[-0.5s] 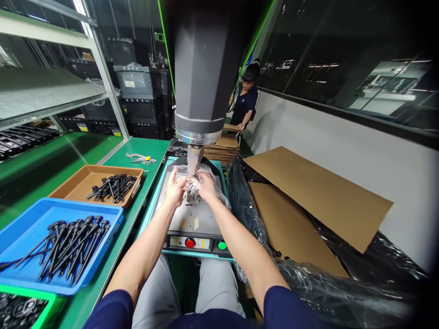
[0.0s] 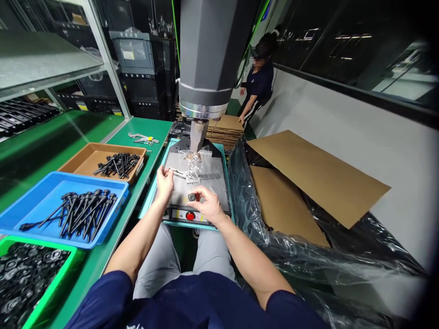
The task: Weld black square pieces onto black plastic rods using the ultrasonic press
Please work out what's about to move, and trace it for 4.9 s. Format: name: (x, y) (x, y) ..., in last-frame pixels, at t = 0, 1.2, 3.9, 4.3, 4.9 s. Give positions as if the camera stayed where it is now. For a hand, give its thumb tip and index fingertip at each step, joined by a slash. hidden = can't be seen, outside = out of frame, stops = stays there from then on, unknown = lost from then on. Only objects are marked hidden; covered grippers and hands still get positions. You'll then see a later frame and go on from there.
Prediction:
black plastic rod with square cap: (194, 197) (67, 229) hidden hidden hidden
black square piece: hidden hidden hidden (104, 228) (176, 216)
left hand: (173, 170)/(165, 164) (69, 225)/(72, 219) (32, 296)/(36, 287) (105, 234)/(104, 226) (174, 219)/(171, 211)
right hand: (186, 204)/(190, 196) (191, 212)/(193, 203) unknown

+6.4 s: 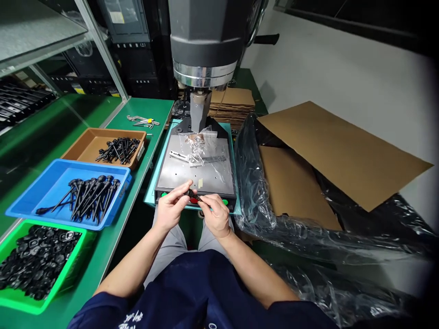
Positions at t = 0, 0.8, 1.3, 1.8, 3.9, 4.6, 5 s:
black plastic rod: (197, 196) (198, 194) (202, 180) (219, 159) (197, 149) stops
black square piece: (190, 193) (198, 189) (199, 170) (218, 155) (198, 138) stops
left hand: (189, 198)/(189, 187) (197, 194)/(200, 185) (185, 149)/(182, 148) (200, 158)/(187, 143) (199, 160)/(186, 148) (199, 160)/(190, 149) (197, 156)/(187, 148)
right hand: (201, 202)/(197, 199) (198, 199)/(196, 193) (197, 170)/(198, 169) (216, 154)/(220, 146) (213, 142)/(214, 136) (203, 168)/(204, 156) (204, 172)/(202, 161)

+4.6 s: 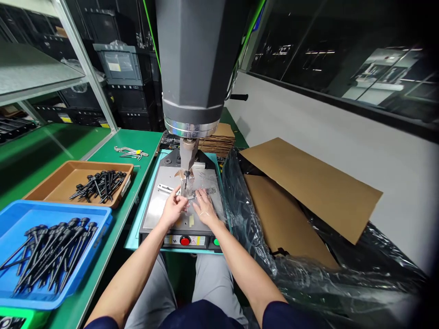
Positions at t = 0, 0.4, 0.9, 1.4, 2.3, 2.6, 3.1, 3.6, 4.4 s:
black plastic rod: (186, 183) (186, 183) (186, 183) (186, 183) (186, 183) (186, 183) (186, 183) (186, 181) (190, 214)
black square piece: (187, 174) (187, 174) (187, 174) (187, 174) hidden hidden hidden (187, 173) (188, 215)
left hand: (190, 198)/(180, 185) (187, 193)/(177, 183) (154, 219)/(142, 207) (152, 237)/(143, 226) (145, 225)/(139, 218) (175, 204)/(171, 196) (189, 196)/(186, 195) (185, 181)/(182, 181) (165, 186)/(161, 183)
right hand: (194, 203)/(194, 190) (194, 208)/(193, 195) (216, 238)/(220, 224) (220, 242)/(226, 227) (219, 243)/(226, 228) (222, 242)/(229, 229) (193, 232)/(188, 227) (189, 180)/(189, 169) (186, 220)/(185, 210)

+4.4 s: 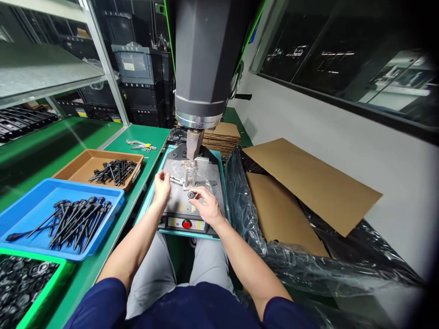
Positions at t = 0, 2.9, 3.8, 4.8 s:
black square piece: hidden (167, 228) (175, 236) (179, 232)
left hand: (172, 173)/(169, 171) (165, 236)/(166, 224) (175, 245)/(177, 232) (179, 237)/(180, 230)

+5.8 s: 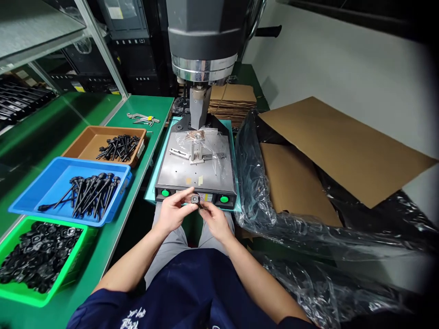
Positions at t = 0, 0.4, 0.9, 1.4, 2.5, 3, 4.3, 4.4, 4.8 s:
clear plastic film: (202, 146) (202, 146) (198, 145) (210, 136) (201, 134) (200, 135) (199, 142) (199, 142) (203, 143)
black plastic rod: (198, 203) (198, 194) (194, 178) (209, 155) (195, 145) stops
black square piece: (195, 198) (195, 192) (194, 161) (210, 138) (197, 134) stops
left hand: (196, 206)/(193, 188) (195, 196)/(193, 179) (184, 141)/(182, 143) (193, 138)/(186, 125) (190, 130)/(184, 122) (191, 133)/(184, 123) (199, 140)/(184, 133) (199, 141)/(183, 133) (188, 148)/(175, 140)
right hand: (201, 208)/(198, 203) (194, 199)/(190, 189) (193, 165)/(193, 151) (209, 140)/(207, 130) (196, 134)/(198, 132) (196, 133)/(196, 132) (215, 139)/(215, 141) (215, 140)/(215, 141) (215, 148)/(210, 151)

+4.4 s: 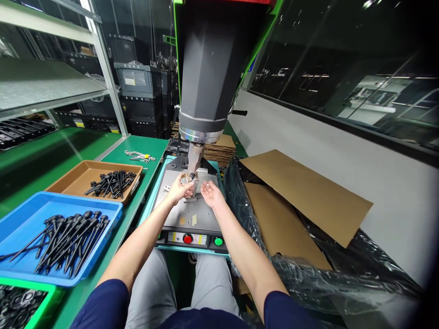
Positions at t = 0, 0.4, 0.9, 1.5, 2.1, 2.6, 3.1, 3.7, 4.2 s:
clear plastic film: (195, 183) (200, 184) (200, 184) (200, 184) (200, 184) (200, 186) (198, 183) (193, 183) (193, 191)
black plastic rod: (191, 185) (191, 185) (191, 185) (191, 185) (191, 185) (191, 185) (191, 183) (196, 192) (191, 211)
black square piece: (192, 176) (192, 175) (192, 175) hidden hidden hidden (193, 175) (198, 182) (195, 202)
left hand: (196, 182)/(181, 173) (187, 188)/(173, 180) (157, 233)/(150, 221) (157, 234)/(150, 222) (185, 193)/(183, 193) (198, 179)/(194, 186) (191, 171)/(189, 174) (188, 175)/(185, 179) unknown
right hand: (209, 181)/(209, 182) (209, 188)/(204, 191) (220, 240)/(227, 228) (220, 241)/(228, 228) (227, 234)/(228, 228) (197, 205)/(194, 200) (192, 177)/(190, 173) (196, 185)/(196, 181) (194, 208)/(196, 201)

